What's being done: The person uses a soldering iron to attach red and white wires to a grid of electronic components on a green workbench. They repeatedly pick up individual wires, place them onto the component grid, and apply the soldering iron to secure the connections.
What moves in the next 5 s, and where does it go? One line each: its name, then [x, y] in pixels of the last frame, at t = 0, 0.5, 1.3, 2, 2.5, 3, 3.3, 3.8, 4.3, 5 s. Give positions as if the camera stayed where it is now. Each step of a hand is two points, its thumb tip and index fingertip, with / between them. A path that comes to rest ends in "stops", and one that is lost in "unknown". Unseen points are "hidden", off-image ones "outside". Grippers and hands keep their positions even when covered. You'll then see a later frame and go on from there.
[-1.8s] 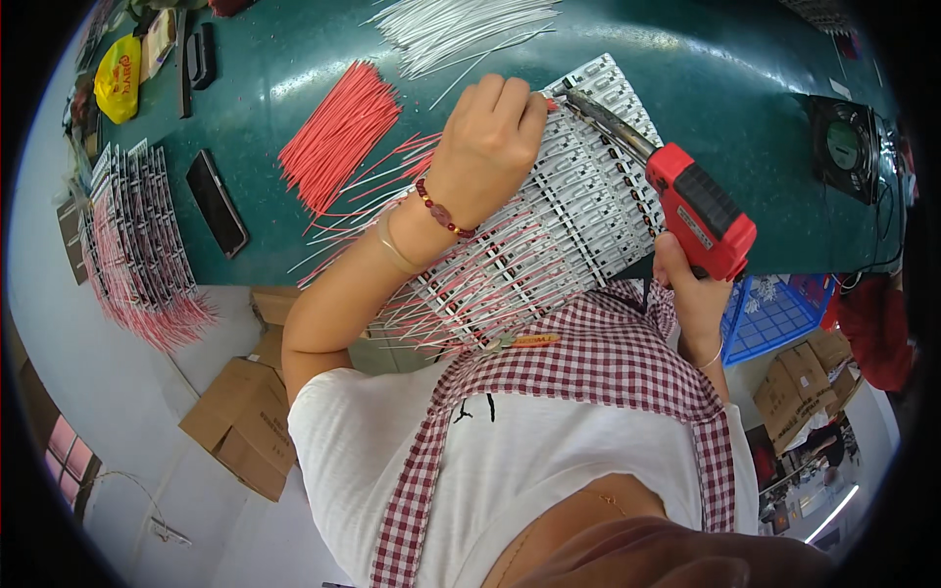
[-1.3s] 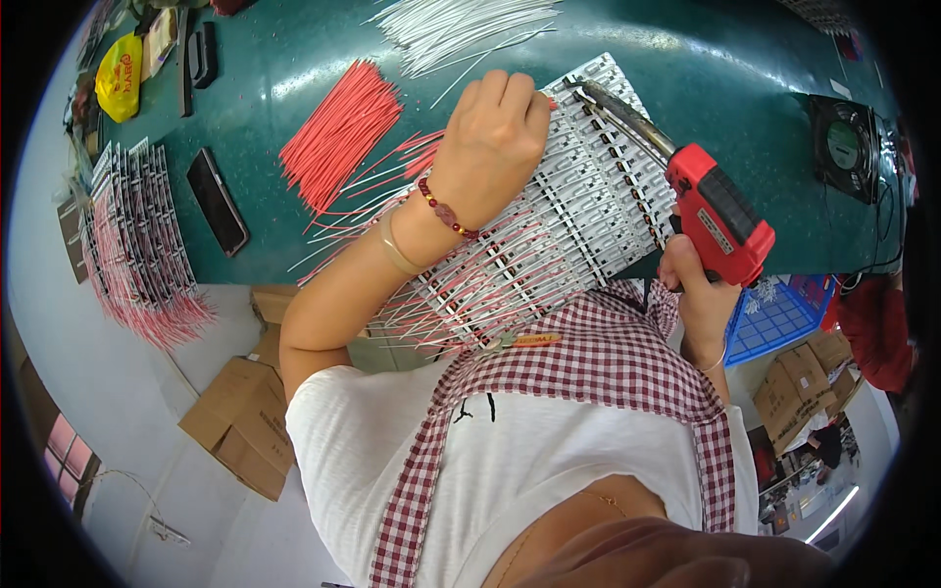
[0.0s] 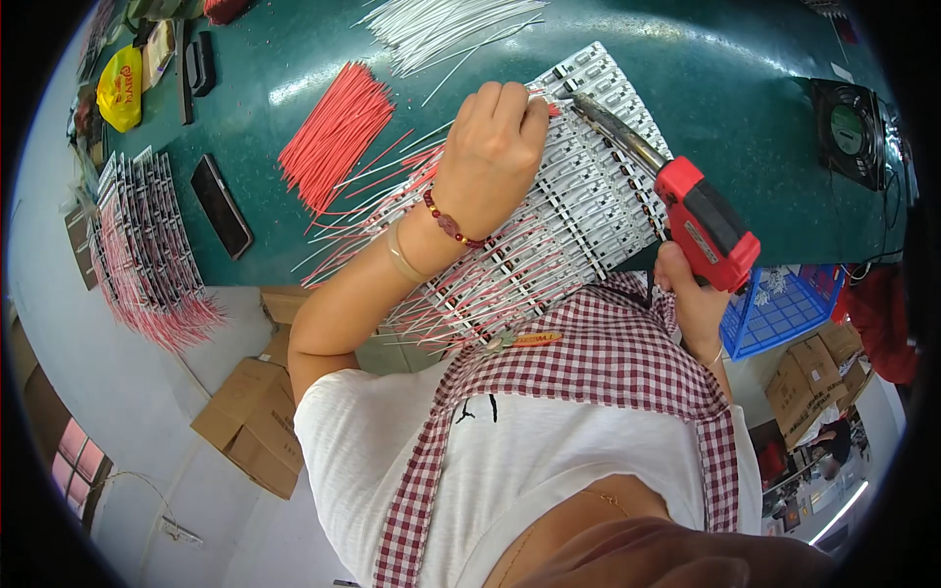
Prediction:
red and black soldering gun: [703, 220] [715, 224] [696, 227] [710, 229] [711, 238] [696, 232] stops
small bunch of red wires: [488, 137] [489, 136] [494, 143] [493, 142] [503, 154] [502, 151] [503, 152] [503, 156] [503, 152] [498, 150]
left hand: [529, 124]/[543, 105] [532, 122]/[542, 104] [533, 134]/[552, 115] [533, 130]/[547, 113] [544, 143]/[561, 125] [544, 143]/[557, 124] [544, 141]/[557, 124] [537, 143]/[554, 126] [536, 141]/[553, 124] [531, 138]/[548, 121]
right hand: [657, 250]/[664, 238] [674, 248]/[680, 221] [660, 250]/[662, 241] [670, 251]/[676, 228] [673, 258]/[678, 231] [661, 256]/[664, 241] [665, 256]/[670, 236] [659, 260]/[662, 249] [659, 261]/[663, 250] [654, 257]/[659, 240]

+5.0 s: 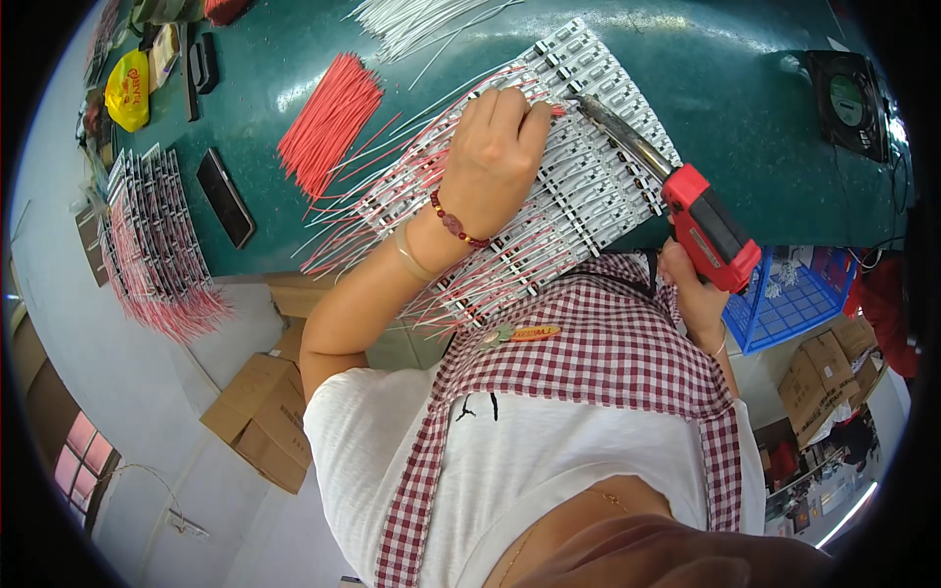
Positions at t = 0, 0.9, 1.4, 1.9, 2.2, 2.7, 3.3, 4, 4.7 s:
red and black soldering gun: [706, 225] [706, 232] [710, 238] [702, 234] [708, 233] [706, 238] [704, 241] [704, 241] [706, 251]
small bunch of red wires: [496, 140] [501, 151] [503, 150] [501, 147] [501, 145] [507, 157] [507, 155] [508, 156] [514, 168]
left hand: [529, 127]/[545, 110] [540, 139]/[554, 120] [537, 138]/[555, 119] [535, 134]/[553, 115] [534, 130]/[549, 114] [541, 145]/[560, 124] [540, 144]/[561, 125] [541, 145]/[556, 127] [549, 157]/[569, 140]
right hand: [660, 249]/[666, 232] [668, 254]/[675, 230] [664, 260]/[669, 242] [658, 257]/[663, 242] [663, 255]/[668, 242] [668, 259]/[675, 232] [665, 261]/[671, 240] [660, 264]/[666, 244] [664, 274]/[669, 255]

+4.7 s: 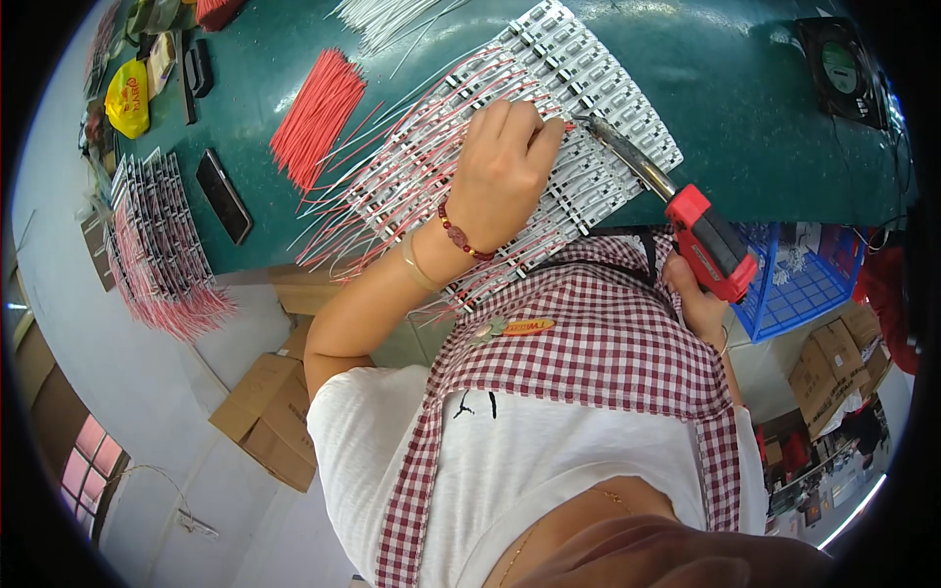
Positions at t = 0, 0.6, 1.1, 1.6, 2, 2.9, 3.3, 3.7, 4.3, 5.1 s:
red and black soldering gun: [709, 240] [716, 242] [711, 249] [731, 230] [706, 194] [715, 236] [712, 242] [718, 243] [711, 245] [706, 254]
small bunch of red wires: [506, 157] [507, 155] [512, 164] [539, 182] [605, 249] [512, 164] [512, 162] [514, 163] [513, 164] [520, 171]
left hand: [541, 145]/[561, 127] [543, 139]/[558, 126] [546, 151]/[569, 133] [573, 177]/[580, 168] [626, 243]/[632, 236] [545, 148]/[563, 133] [548, 146]/[562, 133] [547, 147]/[559, 135] [542, 148]/[563, 132] [561, 154]/[569, 145]
right hand: [666, 264]/[671, 244] [674, 260]/[682, 234] [668, 268]/[676, 244] [686, 261]/[687, 223] [663, 240]/[659, 194] [677, 261]/[680, 238] [675, 261]/[679, 251] [679, 261]/[682, 253] [671, 262]/[675, 246] [665, 275]/[671, 254]

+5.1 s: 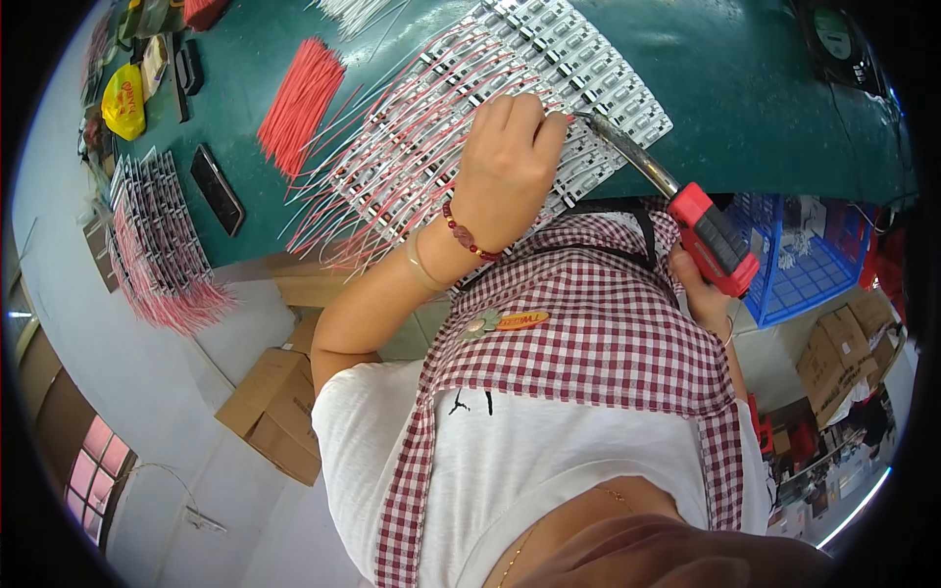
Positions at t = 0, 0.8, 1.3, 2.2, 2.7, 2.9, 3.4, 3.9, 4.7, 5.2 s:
red and black soldering gun: [710, 237] [709, 239] [720, 242] [708, 242] [705, 241] [710, 244] [716, 253] [704, 255] [711, 264] [701, 267]
small bunch of red wires: [510, 151] [509, 147] [514, 154] [516, 155] [514, 154] [515, 154] [516, 156] [524, 162] [532, 165] [534, 165]
left hand: [553, 132]/[560, 123] [548, 127]/[556, 122] [552, 133]/[563, 125] [558, 135]/[564, 130] [555, 134]/[564, 127] [559, 133]/[563, 127] [559, 136]/[562, 131] [566, 145]/[571, 140] [578, 147]/[574, 144] [578, 145]/[574, 143]
right hand: [667, 259]/[674, 237] [671, 251]/[672, 237] [678, 259]/[682, 235] [665, 262]/[670, 247] [663, 258]/[671, 243] [667, 257]/[675, 241] [669, 265]/[675, 253] [663, 269]/[672, 256] [668, 278]/[675, 262] [662, 277]/[673, 260]

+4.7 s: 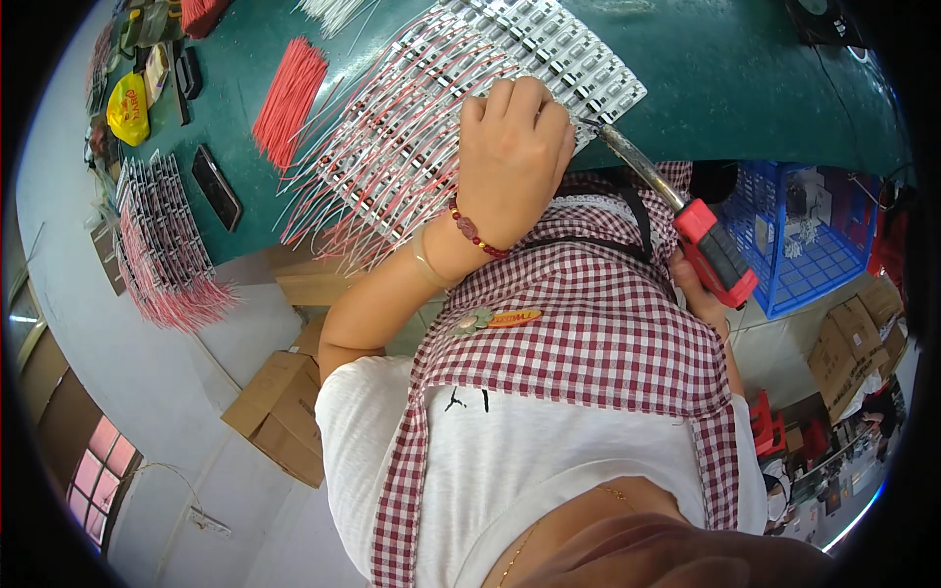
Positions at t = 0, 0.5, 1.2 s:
red and black soldering gun: [713, 250] [703, 253] [747, 223]
left hand: [564, 128]/[560, 125] [565, 127]/[560, 124] [312, 77]/[304, 77]
right hand: [669, 266]/[675, 249] [662, 265]/[673, 247] [710, 236]/[714, 204]

